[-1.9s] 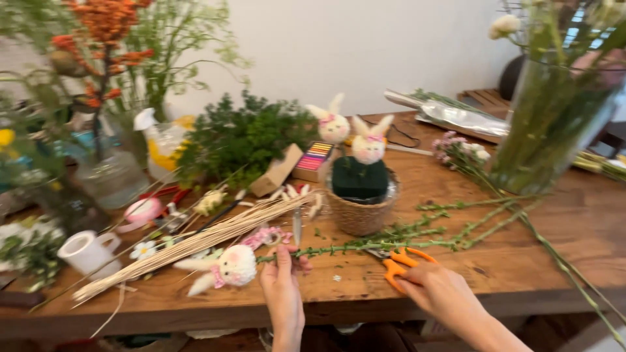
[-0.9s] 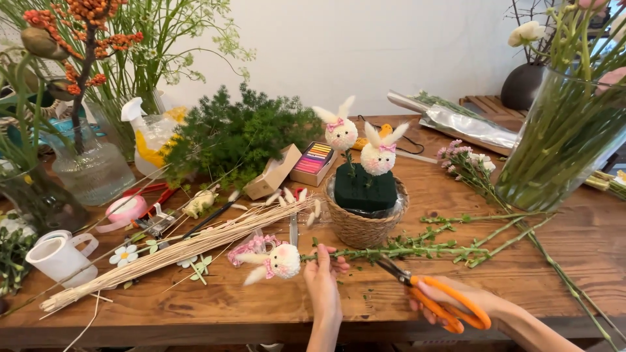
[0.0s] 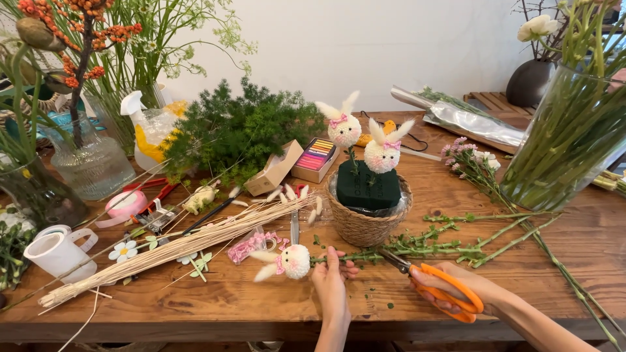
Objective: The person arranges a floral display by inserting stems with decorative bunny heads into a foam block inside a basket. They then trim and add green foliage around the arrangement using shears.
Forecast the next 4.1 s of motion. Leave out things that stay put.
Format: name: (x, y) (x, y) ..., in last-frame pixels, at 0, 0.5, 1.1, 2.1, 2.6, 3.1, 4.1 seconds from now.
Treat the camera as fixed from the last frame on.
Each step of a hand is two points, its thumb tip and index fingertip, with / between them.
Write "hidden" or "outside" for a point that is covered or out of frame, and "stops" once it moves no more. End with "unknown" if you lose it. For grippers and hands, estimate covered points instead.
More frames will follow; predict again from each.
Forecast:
white bunny-head flower on green stem: (294, 261) (281, 241) (286, 252) (287, 240) (295, 192) (448, 188) (451, 165)
orange-handled shears: (430, 283) (421, 285) (417, 289) (437, 284) stops
left hand: (330, 249)/(344, 254) (326, 247)/(334, 258) (324, 253)/(334, 260) (337, 245)/(344, 252) (331, 223)/(335, 231) (375, 228)/(382, 229) (425, 237)/(431, 225)
right hand: (410, 271)/(423, 292) (402, 307)/(411, 273) (409, 300)/(419, 277) (377, 263)/(369, 267) (372, 262)/(377, 279) (394, 242)/(387, 235) (435, 233)/(428, 249)

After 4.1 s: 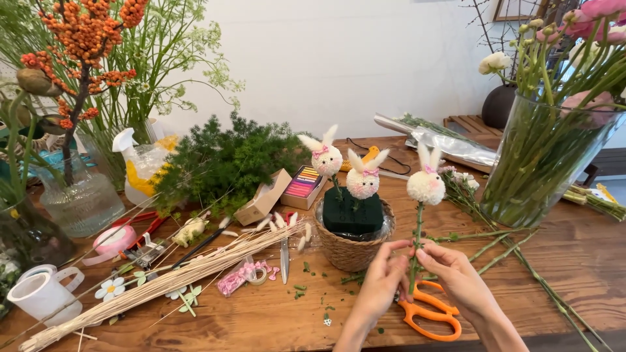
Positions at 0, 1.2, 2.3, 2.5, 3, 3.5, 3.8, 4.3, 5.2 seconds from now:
white bunny-head flower on green stem: (425, 188) (426, 198) (480, 164) (436, 143) (421, 163) (419, 165) (463, 133) (398, 132) (399, 130)
left hand: (407, 257)/(413, 245) (392, 236)/(398, 258) (334, 249)/(326, 234) (304, 271)/(295, 261) (299, 283)/(299, 278) stops
right hand: (416, 252)/(410, 268) (420, 267)/(412, 272) (429, 213)/(423, 213) (411, 194)/(406, 192) (402, 210)/(398, 209) (401, 212)/(399, 210) (414, 180)/(413, 176) (377, 180)/(374, 173) (378, 179)/(377, 171)

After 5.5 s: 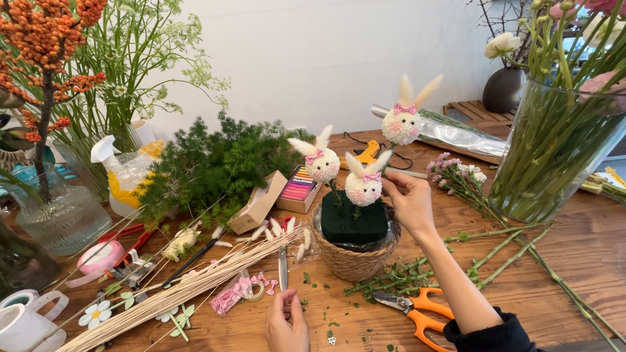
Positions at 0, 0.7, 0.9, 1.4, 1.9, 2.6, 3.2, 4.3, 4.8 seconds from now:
white bunny-head flower on green stem: (401, 125) (400, 125) (396, 126) (401, 130) (395, 139) (393, 148) (391, 151) (394, 154) (397, 154)
left hand: (296, 299)/(298, 293) (296, 299)/(298, 294) (295, 299)/(298, 294) (296, 299)/(299, 294) (297, 299)/(301, 294) (302, 297)/(305, 292) (302, 290)/(304, 283) (327, 204)/(328, 197) (327, 205)/(328, 197)
right hand: (380, 181)/(379, 173) (380, 181)/(376, 172) (380, 181)/(374, 174) (380, 185)/(374, 175) (375, 192)/(368, 184) (371, 198)/(367, 200) (371, 202)/(365, 202) (376, 197)/(366, 194) (374, 193)/(367, 188)

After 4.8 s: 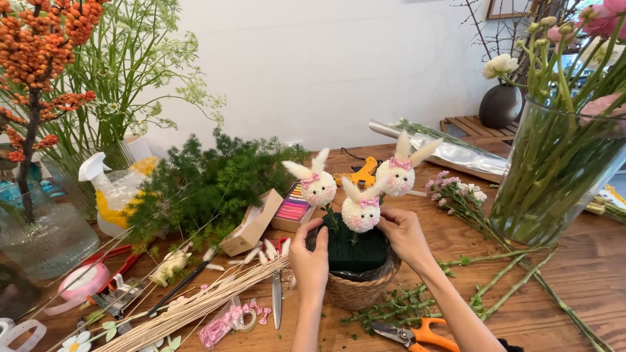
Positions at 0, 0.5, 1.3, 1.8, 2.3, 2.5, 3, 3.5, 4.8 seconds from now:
white bunny-head flower on green stem: (395, 177) (389, 160) (390, 153) (384, 157) (390, 160) (384, 164) (387, 171) (382, 178) (390, 183)
left hand: (322, 229)/(323, 221) (323, 229)/(323, 221) (322, 230)/(324, 223) (322, 230)/(326, 223) (321, 230)/(326, 224) (321, 230)/(326, 223) (320, 231)/(325, 224) (319, 230)/(325, 223) (370, 197)/(367, 168)
right hand: (372, 217)/(364, 211) (378, 208)/(368, 195) (376, 198)/(368, 187) (375, 202)/(365, 193) (375, 207)/(369, 199) (373, 211)/(367, 202) (374, 217)/(366, 211) (370, 222)/(361, 215) (367, 227)/(362, 221)

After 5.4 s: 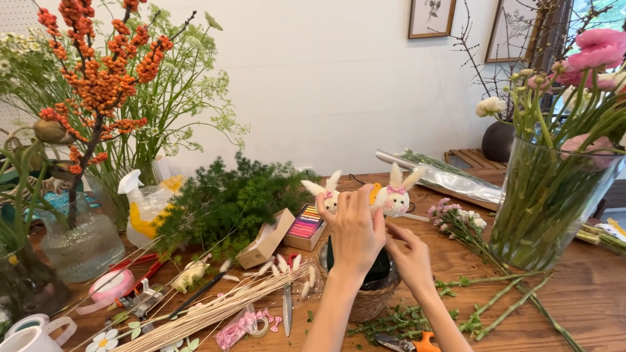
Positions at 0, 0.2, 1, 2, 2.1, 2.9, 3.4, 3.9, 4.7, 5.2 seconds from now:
left hand: (379, 208)/(375, 189) (380, 205)/(375, 189) (310, 259)/(308, 251) (348, 233)/(339, 234) (349, 232)/(340, 235) (348, 232)/(339, 235) (347, 233)/(339, 234) (315, 284)/(306, 273) (348, 291)/(328, 295) outside
right hand: (383, 238)/(384, 224) (388, 244)/(388, 230) (373, 238)/(373, 234) (370, 238)/(369, 235) (371, 239)/(370, 239) (369, 240)/(370, 238) (366, 244)/(369, 241) (434, 312)/(435, 279) (417, 334)/(410, 314) (419, 289)/(426, 299)

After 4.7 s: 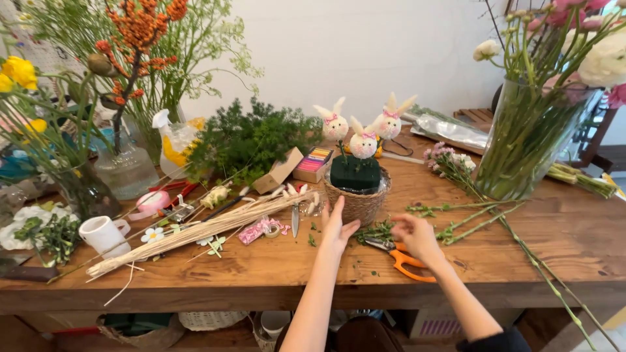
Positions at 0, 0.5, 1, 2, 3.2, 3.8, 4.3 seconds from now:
left hand: (341, 194)/(327, 204) (472, 311)/(512, 290) (470, 310)/(465, 310) (362, 242)/(366, 236) (330, 240)/(334, 237) (314, 217)/(320, 216) (331, 239)/(341, 234)
right hand: (395, 232)/(391, 219) (401, 201)/(407, 211) (408, 221)/(405, 221) (416, 151)/(420, 151) (409, 148)/(407, 151) (429, 207)/(426, 190) (380, 250)/(374, 236)

